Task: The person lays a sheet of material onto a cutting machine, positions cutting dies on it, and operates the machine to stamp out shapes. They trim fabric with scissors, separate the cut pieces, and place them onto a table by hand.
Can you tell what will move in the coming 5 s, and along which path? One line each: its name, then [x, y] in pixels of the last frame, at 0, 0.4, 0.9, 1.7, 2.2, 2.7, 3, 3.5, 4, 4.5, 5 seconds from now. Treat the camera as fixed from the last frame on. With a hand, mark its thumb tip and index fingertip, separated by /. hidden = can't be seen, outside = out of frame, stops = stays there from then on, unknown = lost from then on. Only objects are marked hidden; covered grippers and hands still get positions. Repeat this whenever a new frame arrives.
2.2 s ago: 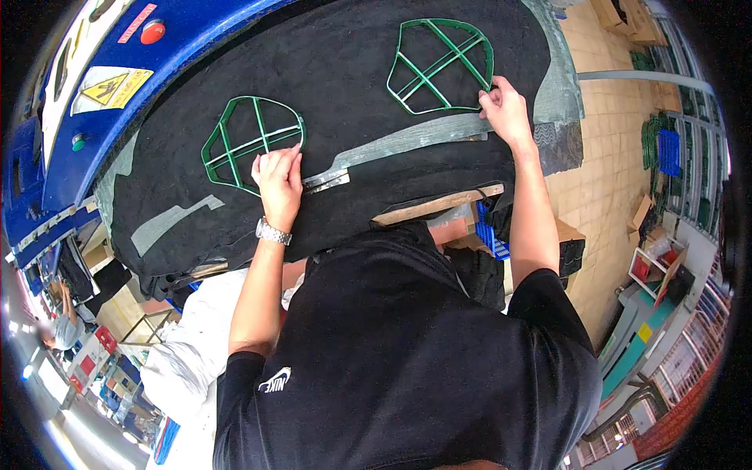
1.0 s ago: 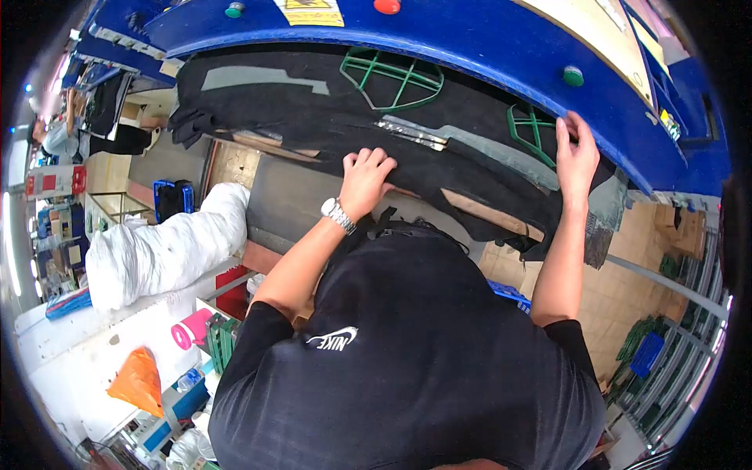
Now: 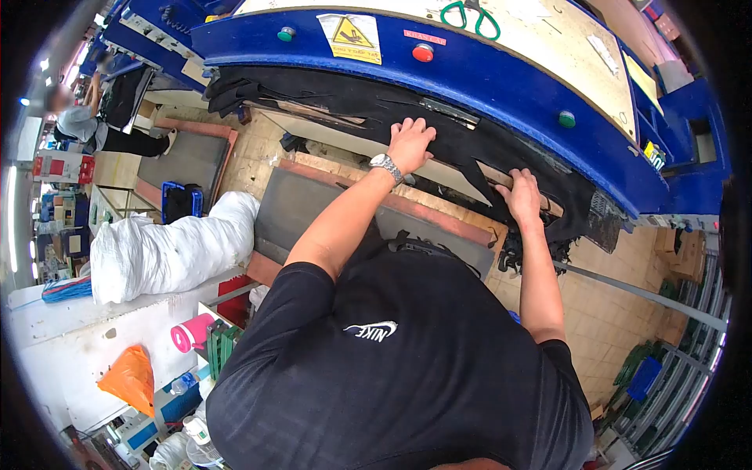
green cutting die: [434, 75] [434, 75] [434, 75] [422, 113] [464, 118] [472, 122] stops
green cutting die: [553, 118] [553, 118] [553, 118] [553, 118] [553, 118] [531, 161] [568, 170] [601, 205] [594, 209] [547, 209] [542, 210]
large black leather sheet: [429, 135] [429, 133] [407, 150] [341, 152] stops
rounded black leather piece: hidden hidden hidden [356, 128] [294, 144] [319, 134] stops
rounded black leather piece: hidden hidden hidden hidden hidden hidden hidden [531, 196] [528, 195] [415, 205] [365, 185]
sliding cutting bed with grey-green mat: [429, 141] [431, 140] [405, 161] [401, 184] stops
left hand: [428, 155]/[431, 139] [428, 157]/[430, 140] [409, 197]/[408, 177] [375, 131]/[362, 125] [298, 141]/[287, 132] [393, 145]/[392, 134] [506, 193]/[505, 184] [520, 192]/[514, 174] [523, 193]/[516, 187] [402, 198]/[421, 171] [315, 178]/[325, 154]
right hand: [500, 188]/[511, 173] [501, 187]/[511, 173] [485, 197]/[495, 189] [418, 144]/[427, 102] [470, 143]/[480, 111] [502, 179]/[528, 171] [544, 189]/[563, 176] [617, 218]/[610, 202] [600, 219]/[608, 201] [512, 219]/[529, 192] [382, 148]/[387, 143]

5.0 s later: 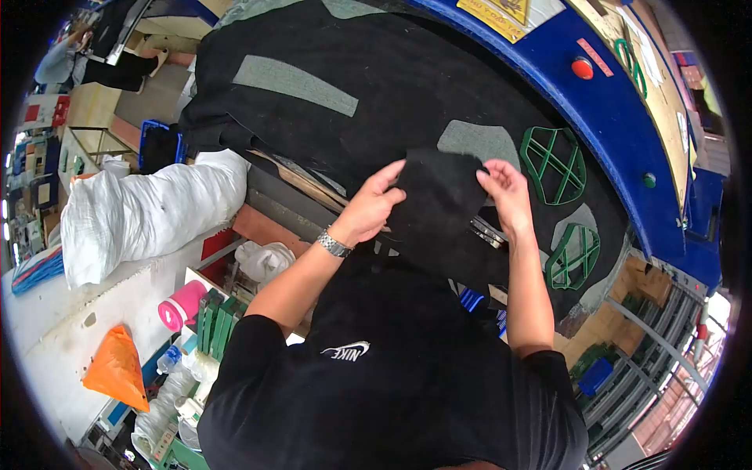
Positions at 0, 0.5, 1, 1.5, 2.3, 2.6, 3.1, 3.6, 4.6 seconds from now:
green cutting die: [572, 256] [572, 256] [572, 256] [572, 256] [572, 256] [572, 256] [572, 256] [572, 256] [612, 262]
rounded black leather piece: [394, 117] [393, 123] [393, 127] [357, 272] [324, 377] [318, 365] [318, 365] [318, 365] hidden
rounded black leather piece: [438, 197] [401, 134] [392, 126] [360, 262] [324, 375] [318, 365] [318, 365] [318, 365] hidden
left hand: [407, 194]/[420, 162] [354, 144]/[347, 145] [361, 143]/[347, 149] [330, 321]/[325, 301] [329, 396]/[328, 396] [339, 369]/[339, 360] [349, 353]/[350, 347] [385, 281]/[383, 271] [431, 147]/[436, 145]
right hand: [480, 173]/[483, 166] [430, 100]/[438, 99] [424, 102]/[433, 96] [360, 238]/[350, 222] [360, 359]/[347, 352] [366, 363]/[354, 354] outside [649, 417]/[658, 421] [590, 282]/[601, 274]

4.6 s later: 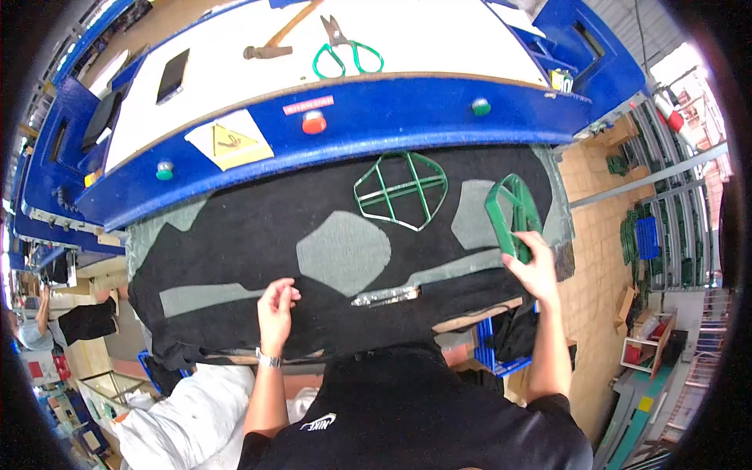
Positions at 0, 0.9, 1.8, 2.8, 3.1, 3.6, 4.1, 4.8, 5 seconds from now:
green cutting die: [401, 190] [401, 190] [445, 65] hidden hidden [435, 22] stops
green cutting die: [513, 217] [456, 31] stops
green-handled scissors: [343, 51] [343, 51] [343, 51] hidden hidden [338, 47] [451, 117] [454, 385] [474, 374]
left hand: [289, 288]/[293, 282] [318, 340]/[321, 346] outside unknown
right hand: [504, 258]/[514, 235] [401, 175]/[412, 142] [494, 120]/[460, 53] unknown

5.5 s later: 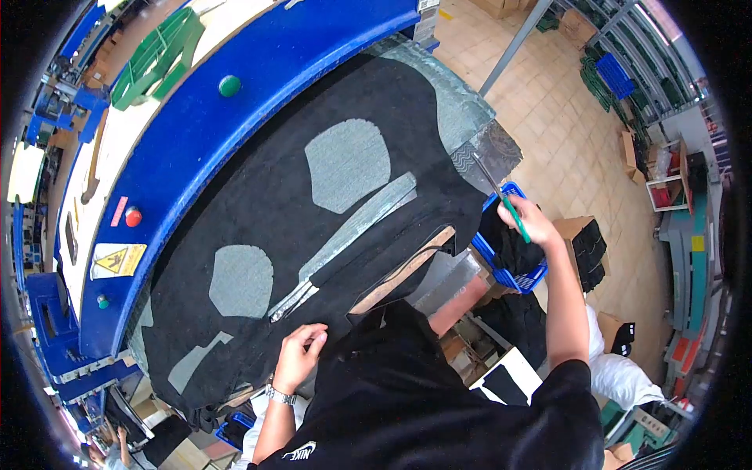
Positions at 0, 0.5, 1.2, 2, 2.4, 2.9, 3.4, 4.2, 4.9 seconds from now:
green-handled scissors: [504, 200] [417, 217] [475, 162] [458, 146] [443, 131] [426, 63] [484, 134] [520, 195] [571, 125]
large black leather sheet: [294, 235] [294, 235] [294, 235] [294, 235] [304, 241] [328, 230] [314, 223] [322, 217] [349, 227]
left hand: [325, 336]/[324, 328] [278, 323]/[279, 316] [371, 255]/[370, 248] [384, 263]/[376, 258] [406, 239]/[398, 234] [418, 205]/[389, 185] [407, 211]/[392, 195] [441, 291]/[430, 267] [441, 293]/[436, 268]
right hand: [495, 214]/[501, 215] [410, 206]/[421, 243] [472, 172]/[482, 180] [464, 152]/[478, 154] [443, 159]/[454, 153] [398, 73]/[408, 68] [369, 64]/[380, 56] [501, 197]/[504, 191] [562, 113]/[575, 117]

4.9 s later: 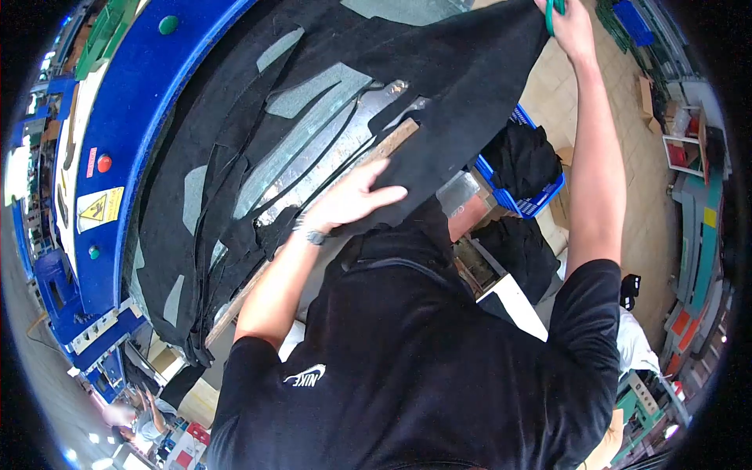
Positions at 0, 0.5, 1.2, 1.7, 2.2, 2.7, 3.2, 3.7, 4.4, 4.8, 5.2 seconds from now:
green-handled scissors: [552, 11] outside [397, 146] [389, 135] [454, 41] [425, 35] [566, 146] [562, 158] [554, 85] [323, 73] [262, 87]
large black leather sheet: [264, 117] [281, 112] [278, 124] [274, 123] [264, 116] [283, 108] [342, 85] [359, 94] [279, 123] [226, 217] [231, 247]
left hand: [398, 194]/[396, 167] [295, 121]/[291, 118] [280, 134]/[277, 128] [236, 141]/[236, 134] [261, 140]/[250, 128] [262, 88]/[251, 82] [308, 59]/[292, 45] [290, 51]/[281, 49] [157, 167]/[158, 175] [169, 351]/[174, 357] [213, 327]/[210, 324]
right hand: outside/[558, 4] outside [419, 145]/[417, 130] [394, 149]/[399, 129] [428, 48]/[455, 47] [422, 45]/[433, 38] [537, 145]/[549, 145] [534, 150]/[545, 153] [522, 84]/[532, 80] [302, 103]/[296, 82] [240, 126]/[231, 110]

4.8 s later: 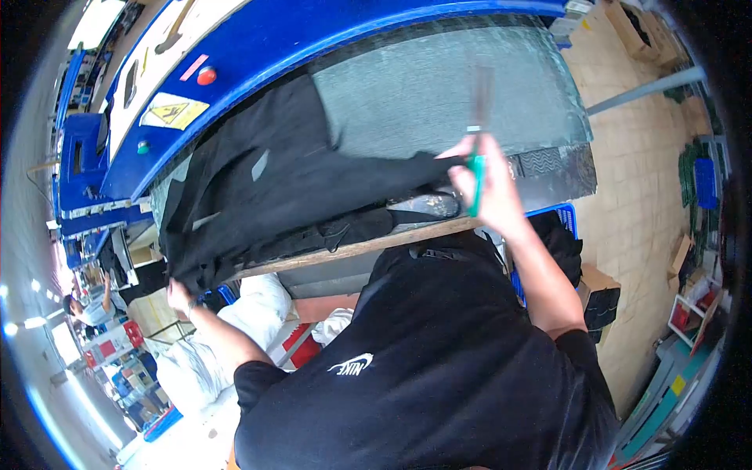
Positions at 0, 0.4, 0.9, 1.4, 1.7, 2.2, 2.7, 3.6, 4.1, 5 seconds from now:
green-handled scissors: [477, 150] [423, 125] [577, 194] [560, 109] [519, 88] [490, 207] outside outside outside hidden
large black leather sheet: [288, 182] [266, 218] [283, 226] [299, 173] [316, 162] [315, 163] [304, 159] [313, 154] [341, 152] [333, 139]
left hand: [171, 274]/[171, 280] [225, 273]/[223, 268] [318, 192]/[306, 178] [276, 108]/[272, 106] [293, 118]/[283, 97] [274, 187]/[258, 179] [260, 204]/[245, 199] [256, 189]/[252, 190] [302, 146]/[297, 143] [382, 179]/[369, 178]
right hand: [454, 172]/[460, 150] [391, 153]/[391, 133] [529, 204]/[541, 198] [527, 111]/[536, 101] [514, 99]/[522, 96] [503, 213]/[502, 198] outside [472, 79]/[493, 83] [557, 75]/[568, 81] [428, 176]/[422, 166]

